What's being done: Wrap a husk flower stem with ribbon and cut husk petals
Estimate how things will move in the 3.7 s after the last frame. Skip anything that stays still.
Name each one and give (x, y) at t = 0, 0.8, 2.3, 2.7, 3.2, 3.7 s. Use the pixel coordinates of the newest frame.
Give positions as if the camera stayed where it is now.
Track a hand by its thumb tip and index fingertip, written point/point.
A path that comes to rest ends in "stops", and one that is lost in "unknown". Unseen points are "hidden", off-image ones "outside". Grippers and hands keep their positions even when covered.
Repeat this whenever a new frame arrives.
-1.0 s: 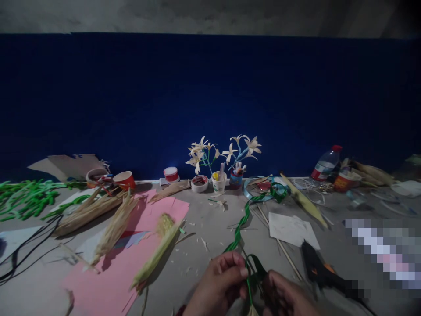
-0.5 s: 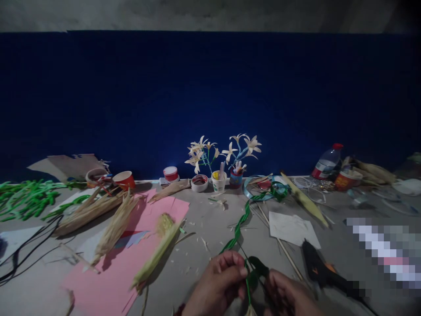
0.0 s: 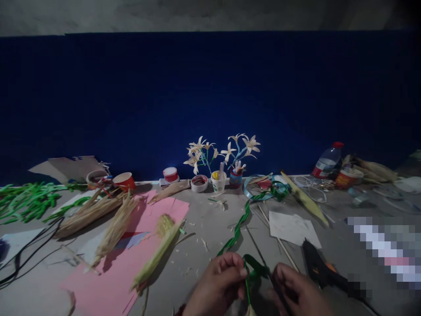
husk flower with green stem: (250, 309) (249, 309) (236, 236) (222, 230) (196, 211) hidden
green ribbon: (238, 228) (240, 230) (245, 220) (238, 240) stops
black-handled scissors: (271, 277) (269, 265) stops
black hot glue gun: (320, 267) (320, 267) (320, 267) (320, 267) (320, 267) (328, 272)
left hand: (249, 272)/(243, 271) (255, 295)/(252, 285) (236, 255)/(235, 262) (223, 248)/(221, 257) (202, 230)/(200, 232) unknown
right hand: (266, 288)/(282, 295) (259, 290)/(251, 291) (242, 251)/(243, 259) (327, 245)/(334, 266) (297, 284)/(281, 271) (331, 285)/(321, 271)

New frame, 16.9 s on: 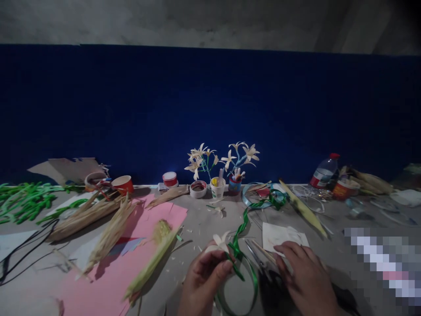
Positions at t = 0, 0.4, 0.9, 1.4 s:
husk flower with green stem: (222, 244) (231, 244) (232, 246) (231, 251)
long wooden skewer: (271, 255) (313, 295) stops
left hand: (229, 262)/(224, 259) (238, 262)/(233, 259) (241, 265)/(237, 264) (242, 268)/(240, 268)
right hand: (278, 257)/(273, 251) (252, 280)/(251, 265) (248, 284)/(248, 268) (259, 268)/(264, 285)

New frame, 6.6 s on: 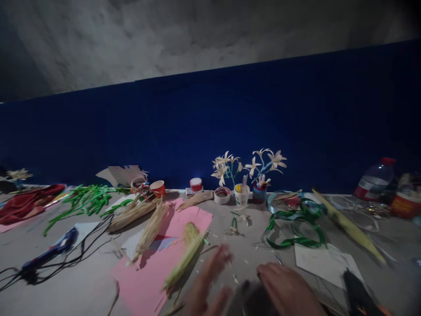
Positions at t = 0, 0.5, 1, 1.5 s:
left hand: (211, 268)/(215, 247) (168, 310)/(178, 311) (196, 268)/(201, 268) (208, 255)/(214, 254)
right hand: (265, 281)/(256, 280) (276, 292)/(267, 280) unknown

